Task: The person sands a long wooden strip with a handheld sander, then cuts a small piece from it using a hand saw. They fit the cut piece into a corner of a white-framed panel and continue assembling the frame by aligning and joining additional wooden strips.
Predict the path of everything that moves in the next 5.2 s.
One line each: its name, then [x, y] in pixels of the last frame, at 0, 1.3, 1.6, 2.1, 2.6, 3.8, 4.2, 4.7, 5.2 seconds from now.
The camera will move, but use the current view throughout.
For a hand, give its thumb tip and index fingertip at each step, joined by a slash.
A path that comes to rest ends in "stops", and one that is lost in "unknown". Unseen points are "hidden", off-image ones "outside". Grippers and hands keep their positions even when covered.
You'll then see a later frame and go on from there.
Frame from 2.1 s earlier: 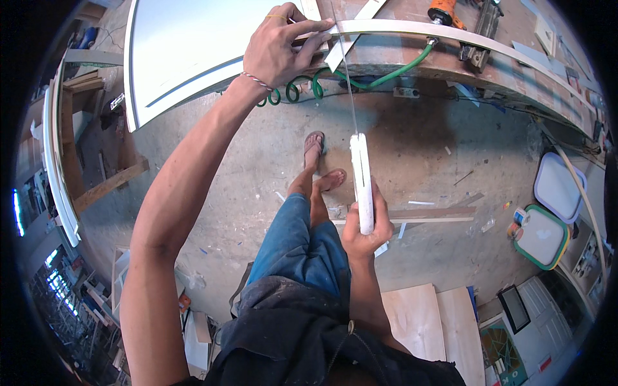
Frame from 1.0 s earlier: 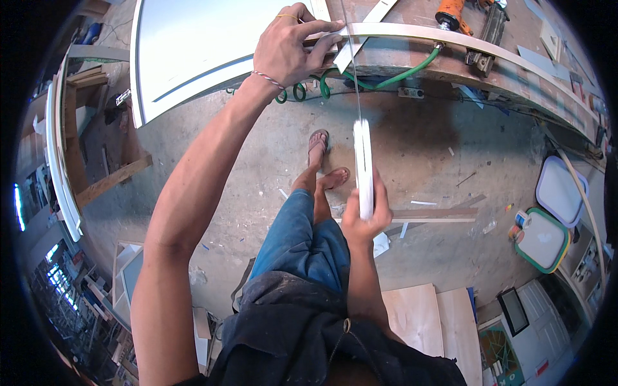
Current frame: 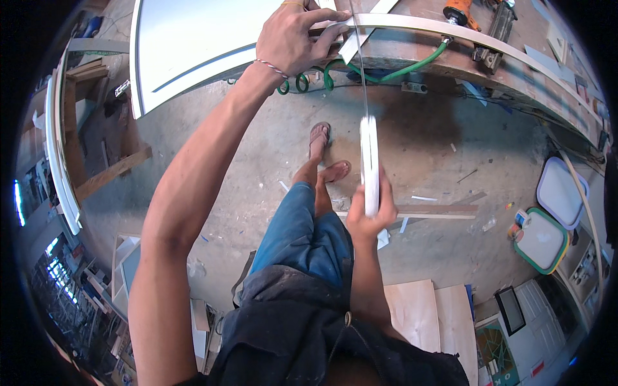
white-handled hand saw: [369, 147] [363, 161] [359, 141] [364, 166] [366, 168] [361, 138] [359, 124] [361, 156] [364, 164]
long wooden strip: [446, 28] [447, 27] [449, 27] [449, 30] [448, 28] [444, 34] [447, 32] [451, 31] [455, 37]
right hand: [363, 188]/[377, 163] [358, 191]/[373, 171] [356, 179]/[371, 155] [361, 196]/[375, 173] [362, 206]/[376, 182] [357, 180]/[372, 156] [358, 166]/[374, 139] [358, 187]/[371, 164] [360, 197]/[375, 173]

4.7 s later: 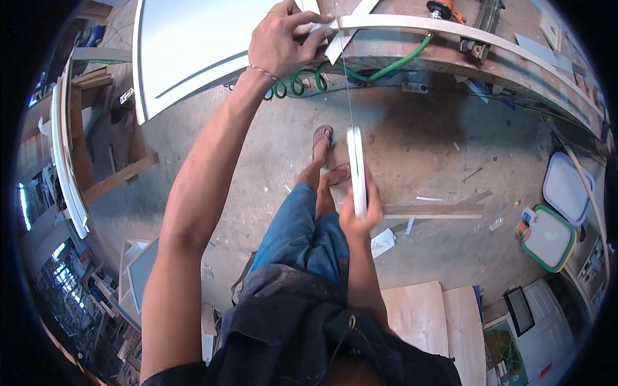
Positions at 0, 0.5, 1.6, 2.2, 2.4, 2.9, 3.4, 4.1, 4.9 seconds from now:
white-handled hand saw: [355, 154] [358, 162] [352, 99] [352, 128] [357, 140] [357, 114] [358, 110] [356, 134] [357, 110]
long wooden strip: [436, 25] [440, 31] [448, 28] [438, 25] [439, 26] [437, 26] [444, 33] [444, 37] [438, 21]
right hand: [353, 185]/[366, 163] [356, 195]/[369, 171] [351, 152]/[363, 124] [349, 168]/[362, 140] [354, 174]/[367, 148] [354, 161]/[366, 134] [354, 154]/[366, 126] [353, 171]/[366, 143] [350, 154]/[367, 124]

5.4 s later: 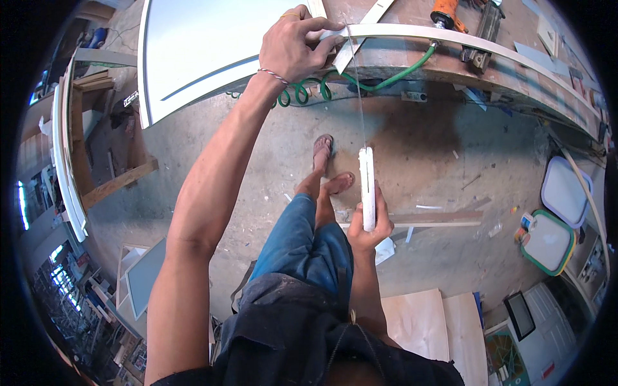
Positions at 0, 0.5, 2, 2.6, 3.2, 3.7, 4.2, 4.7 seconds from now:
white-handled hand saw: [367, 170] [361, 153] [381, 155] [365, 150] [363, 139] [362, 159] [364, 135] [365, 135]
left hand: [334, 39]/[335, 26] [332, 39]/[335, 25] [325, 26]/[331, 12] stops
right hand: [362, 205]/[375, 180] [359, 192]/[374, 165] [372, 207]/[396, 176] [360, 198]/[381, 163] [359, 191]/[375, 155] [360, 200]/[375, 165] [360, 186]/[375, 152] [364, 180]/[377, 144]

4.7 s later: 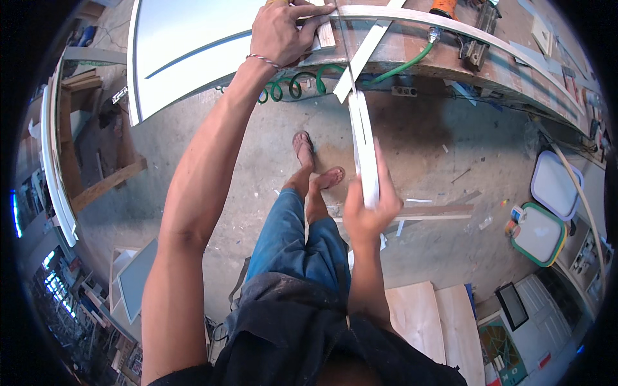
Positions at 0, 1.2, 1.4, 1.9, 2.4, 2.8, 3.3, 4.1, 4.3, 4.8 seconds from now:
white-handled hand saw: [361, 130] [394, 104] [400, 1] outside outside outside outside outside hidden hidden
long wooden strip: [438, 21] [459, 36] [471, 41] [477, 51] [479, 22] [548, 32] stops
short wooden strip: hidden hidden hidden [220, 81] outside hidden hidden [559, 85] [553, 83] [547, 80]
left hand: [322, 18]/[327, 8] [323, 22]/[331, 13] [326, 21]/[333, 12] [323, 12]/outside outside unknown
right hand: [362, 175]/[376, 138] [379, 142]/[405, 110] [391, 11]/outside [349, 8]/[364, 10] outside [388, 8]/outside [468, 205]/[471, 205] [529, 181]/[527, 182] [550, 164]/[548, 166] [579, 120]/[580, 131]

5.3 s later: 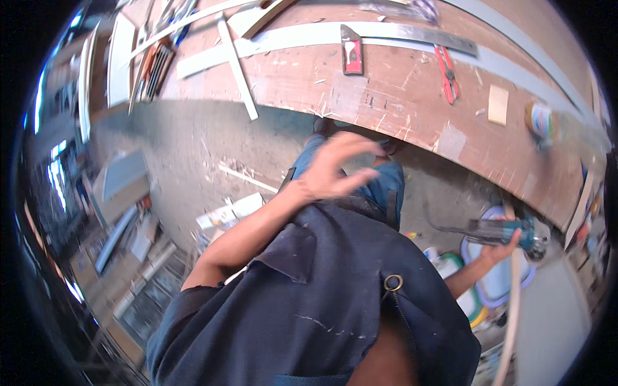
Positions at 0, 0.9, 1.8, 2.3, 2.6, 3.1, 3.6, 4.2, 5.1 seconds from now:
short wooden strip: [238, 68] [238, 68] [239, 73] [238, 73] [239, 73] [239, 74] [240, 74] [224, 67] [229, 68]
teal handheld disc sander: [507, 234] [261, 227] [236, 144] [236, 142] [238, 145] [238, 147] [242, 150] [253, 191] [418, 131]
left hand: [366, 179]/[374, 156] [246, 230]/[266, 220] [251, 117]/[261, 111] [251, 119]/[260, 113] [251, 120]/[261, 113] [251, 120]/[260, 112] [251, 119]/[261, 113] [216, 207]/[242, 199] [272, 101]/[285, 87]
right hand: [517, 231]/[514, 215] [293, 248]/[318, 238] [269, 171]/[262, 149] [264, 169]/[261, 148] [266, 168]/[263, 148] [263, 168]/[262, 148] [268, 168]/[264, 148] [283, 216]/[288, 188] [407, 117]/[415, 124]

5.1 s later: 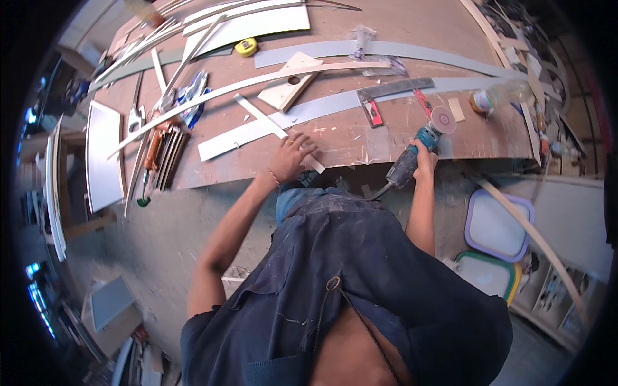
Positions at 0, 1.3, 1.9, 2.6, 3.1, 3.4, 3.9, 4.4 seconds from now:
short wooden strip: [278, 132] [110, 240] [101, 235] [105, 204] stops
teal handheld disc sander: [420, 148] [413, 118] [390, 122] [353, 129] stops
left hand: [310, 164]/[320, 148] [115, 243]/[116, 222] [132, 216]/[131, 208] [105, 211]/[100, 204] [102, 211]/[100, 205] [102, 212]/[100, 206] [108, 209]/[103, 197] [129, 200]/[128, 192]
right hand: [413, 140]/[416, 144] [414, 109]/[437, 123] [132, 217]/[122, 203] [130, 190]/[126, 183] [135, 196]/[133, 186] [137, 194]/[136, 188] [137, 193]/[136, 178] [134, 180]/[139, 166]

